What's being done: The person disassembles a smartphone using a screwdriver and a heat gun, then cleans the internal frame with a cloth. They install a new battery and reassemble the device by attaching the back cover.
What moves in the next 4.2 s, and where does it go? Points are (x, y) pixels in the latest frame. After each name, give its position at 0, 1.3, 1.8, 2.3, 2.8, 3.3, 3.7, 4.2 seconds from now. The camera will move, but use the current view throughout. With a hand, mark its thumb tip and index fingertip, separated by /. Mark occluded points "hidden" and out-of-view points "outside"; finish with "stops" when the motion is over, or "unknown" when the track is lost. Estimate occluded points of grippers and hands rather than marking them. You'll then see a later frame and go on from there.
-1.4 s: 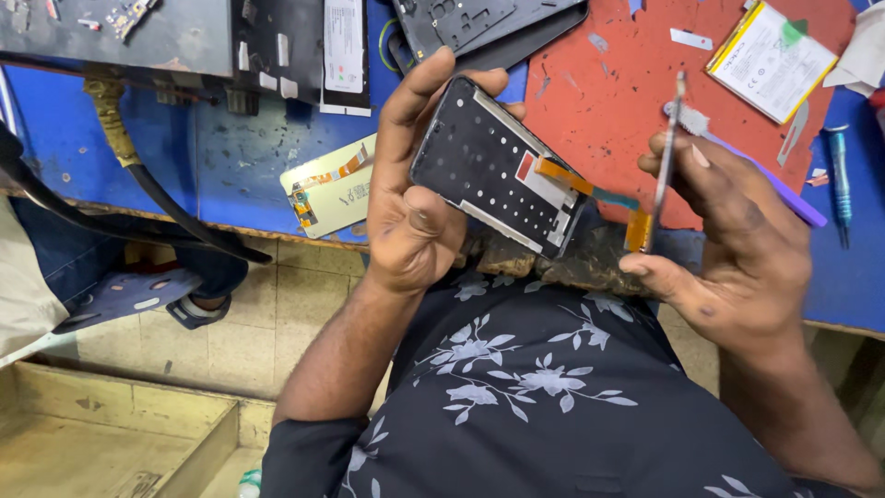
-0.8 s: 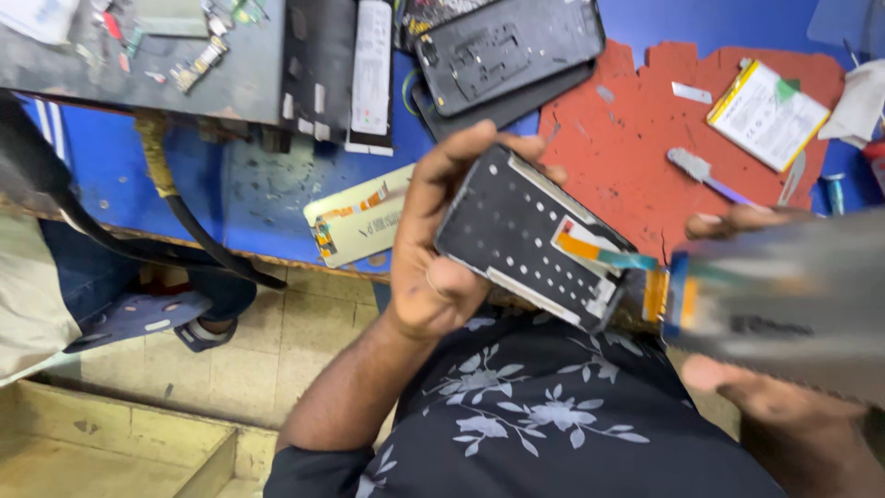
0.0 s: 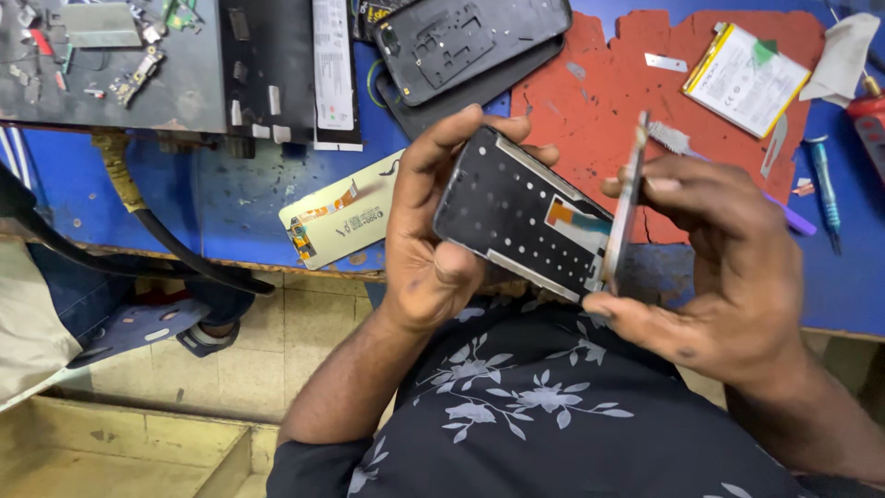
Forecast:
black smartphone chassis: (526, 214) (524, 168) (522, 163) (505, 198) (515, 206) (528, 218) (510, 204) (508, 202)
Meetoo replacement phone screen: (626, 205) (568, 213) (572, 197) (573, 215) (653, 225) (749, 237) (774, 272) (787, 216)
left hand: (452, 265)/(474, 112) (531, 221)/(457, 139) (416, 162)/(411, 135) (480, 268)/(457, 93) (641, 496)/(666, 422) (483, 289)/(490, 107) (465, 266)/(453, 96) (451, 251)/(434, 93)
right hand: (591, 304)/(665, 189) (528, 276)/(648, 227) (539, 260)/(644, 194) (560, 286)/(650, 187) (622, 328)/(730, 231) (831, 240)/(736, 180) (777, 344)/(812, 189) (720, 315)/(814, 152)

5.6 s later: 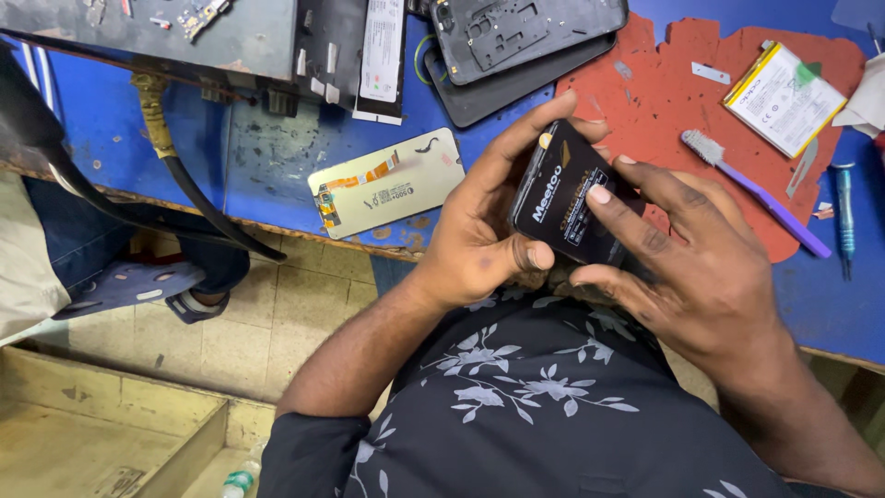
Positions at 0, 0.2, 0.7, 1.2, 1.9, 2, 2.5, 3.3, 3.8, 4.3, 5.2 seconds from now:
black smartphone chassis: (574, 196) (568, 195) (546, 203) (559, 198) (565, 182) (564, 179) (583, 156) (550, 209) (560, 210) (561, 200) (556, 187)
Meetoo replacement phone screen: (574, 196) (569, 194) (546, 203) (559, 198) (565, 182) (564, 179) (583, 156) hidden hidden hidden hidden
left hand: (547, 263)/(555, 108) (541, 257)/(548, 101) (540, 179)/(547, 126) (523, 167)/(522, 114) (545, 181)/(511, 87) (544, 177)/(512, 85) (546, 162)/(493, 73) (481, 184)/(582, 147) (519, 191)/(583, 188) (522, 202)/(584, 193) (525, 204)/(587, 190)
right hand: (574, 282)/(595, 189) (573, 284)/(591, 191) (555, 271)/(574, 212) (632, 239)/(636, 217) (643, 223)/(638, 206) (641, 217)/(634, 205) (620, 231)/(644, 203) (576, 269)/(595, 242) (570, 226)/(582, 222) (576, 236)/(604, 211) (545, 218)/(567, 194)

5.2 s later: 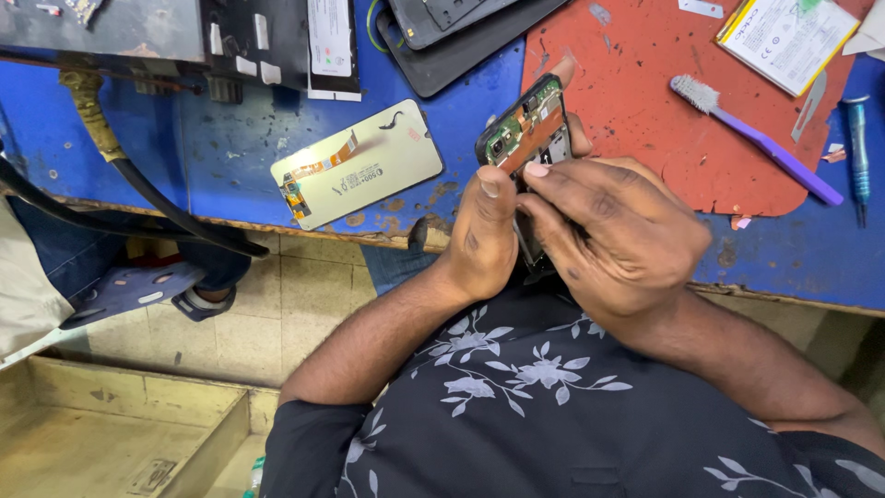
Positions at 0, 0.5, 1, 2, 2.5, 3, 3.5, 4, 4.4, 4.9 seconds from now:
black smartphone chassis: (528, 155) (527, 152) (520, 155) (526, 185) (530, 185) (533, 166) (516, 185) (516, 183) (508, 189) (471, 187)
white phone battery with yellow edges: (785, 35) (785, 35) (785, 35) (785, 35) (785, 35) (785, 35) (783, 41) (819, 49) (852, 56) (826, 81)
left hand: (493, 178)/(565, 155) (489, 178)/(560, 164) (480, 162)/(545, 144) (461, 131)/(563, 134) (467, 147)/(549, 141) (482, 163)/(554, 135) (451, 148)/(543, 90) (449, 150)/(542, 86) (438, 155)/(535, 89) (384, 161)/(495, 82)
right hand: (518, 192)/(537, 164) (525, 205)/(534, 174) (531, 196)/(522, 166) (552, 239)/(518, 208) (528, 238)/(514, 195) (527, 231)/(521, 181) (760, 97)/(825, 54) (857, 47)/(871, 33) outside/(864, 38) (755, 118)/(822, 47)

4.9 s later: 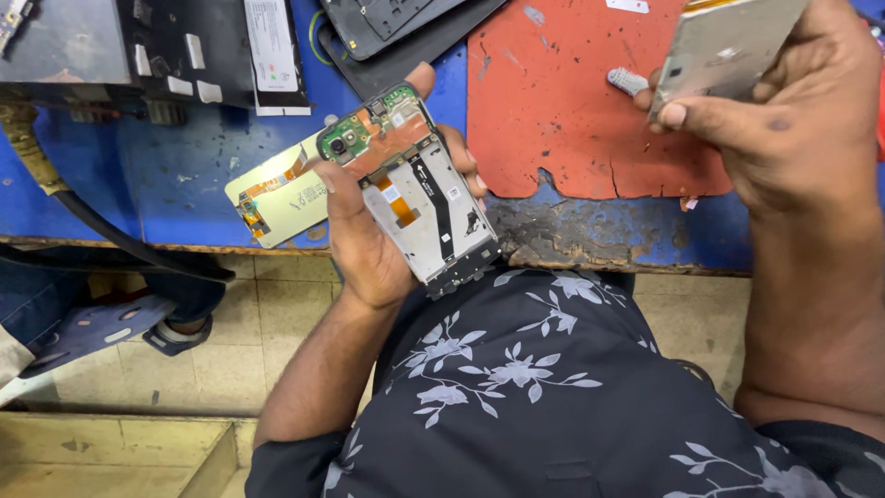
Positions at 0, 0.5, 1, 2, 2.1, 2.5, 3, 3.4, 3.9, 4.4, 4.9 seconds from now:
black smartphone chassis: (409, 190) (410, 182) (424, 167) (425, 175) (427, 175) (415, 173) (440, 164) (454, 177) (451, 191) (448, 164) (462, 198)
white phone battery with yellow edges: (726, 55) (710, 44) (510, 182) (451, 197) (452, 197) (437, 198) (461, 188) (471, 202) (465, 224) (453, 177) hidden
left hand: (313, 172)/(424, 86) (308, 180)/(415, 78) (342, 200)/(406, 71) (357, 232)/(407, 73) (361, 233)/(407, 74) (411, 166)/(413, 101) (448, 165)/(454, 94) (474, 189)/(480, 125) (472, 194)/(477, 125) (490, 199)/(397, 68) (450, 201)/(406, 150)
right hand: (673, 97)/(721, 25) (793, 42)/(703, 34) (506, 237)/(538, 154) (458, 257)/(467, 182) (451, 261)/(466, 183) (514, 189)/(513, 160) (524, 195)/(526, 184) (543, 167)/(541, 145) (514, 171)/(458, 140) (492, 239)/(494, 157) (525, 257)/(499, 196)

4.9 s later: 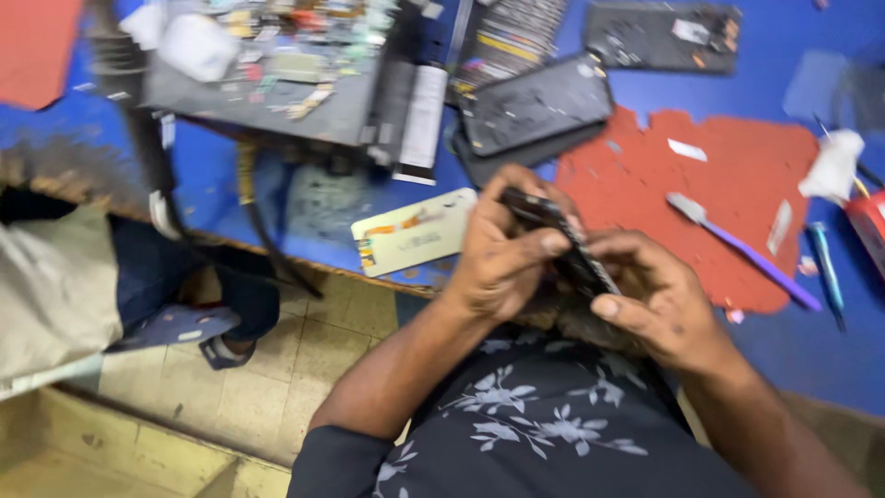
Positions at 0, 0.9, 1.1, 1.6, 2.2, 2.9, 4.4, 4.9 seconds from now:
black smartphone chassis: (564, 246) (574, 260) (574, 259) (585, 258) (719, 155) (706, 164) (708, 157) (695, 100)
Meetoo replacement phone screen: hidden (568, 261) (568, 260) (579, 259) (719, 155) (706, 164) (708, 157) (695, 100)
left hand: (562, 240)/(536, 203) (584, 258)/(552, 218) (585, 258)/(556, 216) (595, 254)/(568, 212) (764, 140)/(739, 92) (749, 151)/(716, 113) (755, 137)/(725, 99) (696, 39)/(690, 44)
right hand: (601, 303)/(587, 255) (613, 281)/(616, 280) (614, 278)/(618, 281) (628, 280)/(624, 280) (784, 165)/(804, 162) (759, 178)/(771, 183) (772, 163)/(776, 164) (689, 170)/(694, 156)

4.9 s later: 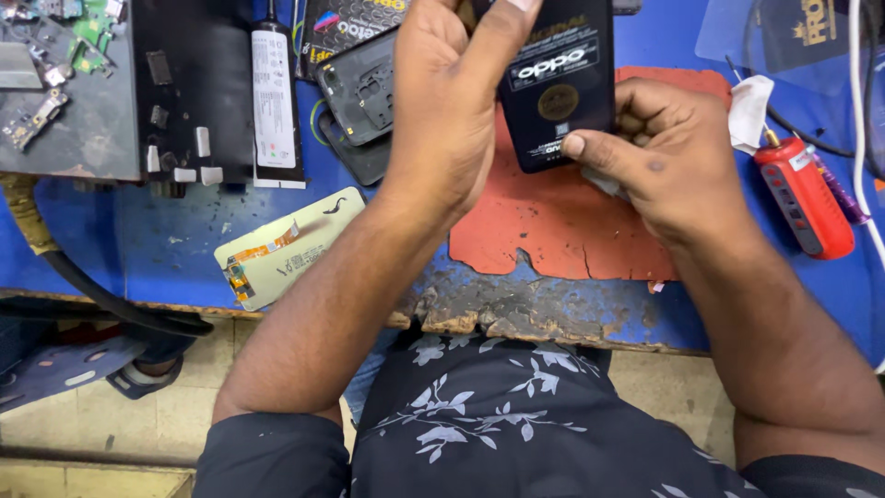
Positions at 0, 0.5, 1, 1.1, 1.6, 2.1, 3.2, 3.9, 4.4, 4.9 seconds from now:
black smartphone chassis: (556, 62) (567, 64) (650, 15) (646, 18) (631, 33) (619, 63) (664, 62) (645, 72) (692, 33) (710, 14)
Meetoo replacement phone screen: (556, 62) (567, 64) (650, 15) (646, 18) (631, 33) (619, 63) (667, 62) (647, 72) (692, 33) (710, 14)
left hand: outside (533, 8)/(502, 79) (613, 103)/(562, 100) (609, 102)/(555, 108) (603, 89)/(554, 106) (599, 89)/(585, 117) (640, 158)/(611, 43) (551, 62)/(582, 53) (608, 68)/(605, 48) (618, 82)/(608, 53)
right hand: (571, 142)/(574, 125) (580, 132)/(578, 108) (660, 67)/(641, 56) (656, 71)/(638, 61) (642, 86)/(634, 55) (634, 95)/(638, 72) (674, 88)/(636, 71) (635, 116)/(599, 82) (617, 96)/(642, 47) (689, 49)/(704, 11)

